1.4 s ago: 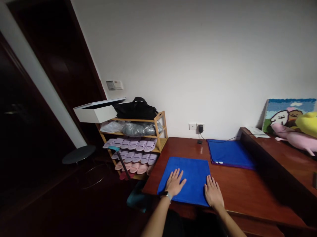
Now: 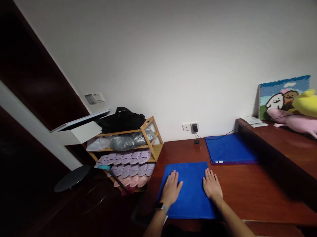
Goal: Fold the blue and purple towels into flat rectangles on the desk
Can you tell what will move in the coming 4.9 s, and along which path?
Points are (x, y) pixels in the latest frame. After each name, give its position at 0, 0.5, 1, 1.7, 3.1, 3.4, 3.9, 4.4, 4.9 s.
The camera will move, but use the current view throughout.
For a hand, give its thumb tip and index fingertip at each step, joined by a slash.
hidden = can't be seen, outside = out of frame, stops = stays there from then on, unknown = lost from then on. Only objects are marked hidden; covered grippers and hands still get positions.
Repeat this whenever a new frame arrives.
stack of blue and purple towels: (231, 149) (231, 149) (231, 149) (231, 149) (231, 149) (231, 149) (231, 149) (229, 150) (237, 170)
left hand: (178, 183)/(174, 173) (187, 178)/(185, 171) (166, 180)/(166, 173) (166, 179)/(166, 173) (156, 183)/(156, 177) stops
right hand: (203, 177)/(206, 170) (204, 179)/(206, 170) (204, 177)/(206, 170) (201, 169)/(204, 162) (202, 169)/(204, 162) (202, 168)/(204, 162) (215, 160)/(214, 157) (222, 160)/(223, 154) (231, 184)/(232, 174)

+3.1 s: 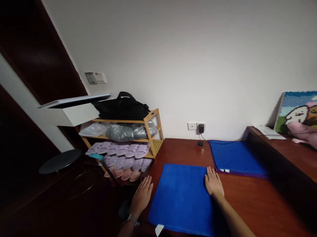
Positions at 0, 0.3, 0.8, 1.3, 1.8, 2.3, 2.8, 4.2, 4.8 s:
blue towel with white tag: (184, 197) (184, 197) (184, 197) (184, 197) (184, 197) (184, 197) (184, 197) outside (267, 164)
stack of blue and purple towels: (236, 157) (236, 157) (236, 157) (237, 159) (248, 184) (262, 208) (288, 235) stops
left hand: (153, 183)/(153, 176) (152, 183)/(153, 177) (151, 184)/(152, 178) (151, 184)/(152, 178) (152, 182)/(153, 177) (151, 189)/(155, 184) (155, 229)/(162, 212) outside (231, 151)/(232, 152)
right hand: (206, 175)/(208, 168) (206, 175)/(208, 167) (223, 168)/(221, 164) (228, 169)/(230, 162) (239, 199)/(240, 186) (245, 223)/(245, 205) (233, 234)/(227, 216) outside outside

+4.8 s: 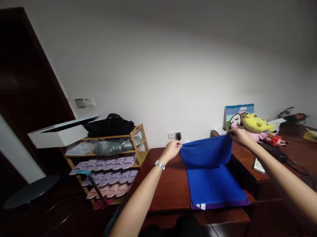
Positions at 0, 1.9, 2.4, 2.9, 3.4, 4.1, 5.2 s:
blue towel with white tag: (207, 152) (211, 183) (197, 185) (176, 191) (177, 185) (179, 180) (179, 187)
stack of blue and purple towels: (214, 186) (212, 186) (195, 189) (169, 197) (167, 189) (175, 181) (178, 189)
left hand: (181, 146)/(183, 147) (189, 205)/(195, 202) unknown

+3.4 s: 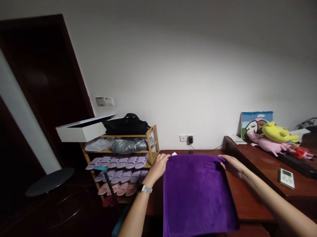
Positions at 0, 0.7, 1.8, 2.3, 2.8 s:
blue towel with white tag: (194, 190) (195, 183) (195, 191) (175, 192) (174, 193)
stack of blue and purple towels: (198, 193) (195, 187) (195, 195) (187, 187) (186, 193)
left hand: (166, 158)/(172, 156) (165, 208)/(176, 197) (221, 221)/(219, 208) (186, 201)/(185, 200) (185, 207)/(186, 212)
right hand: (218, 156)/(219, 156) (215, 189)/(220, 191) (221, 206)/(222, 211) (183, 202)/(186, 191) (194, 203)/(196, 202)

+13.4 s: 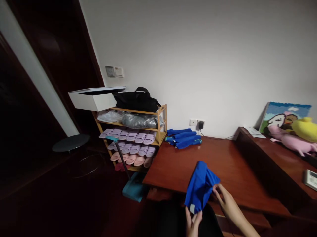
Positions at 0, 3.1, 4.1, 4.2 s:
blue towel with white tag: (200, 186) (207, 163) (204, 176) (204, 176)
left hand: (196, 205)/(190, 199) (159, 162)/(152, 157) (158, 179)/(154, 174) (158, 180)/(154, 175)

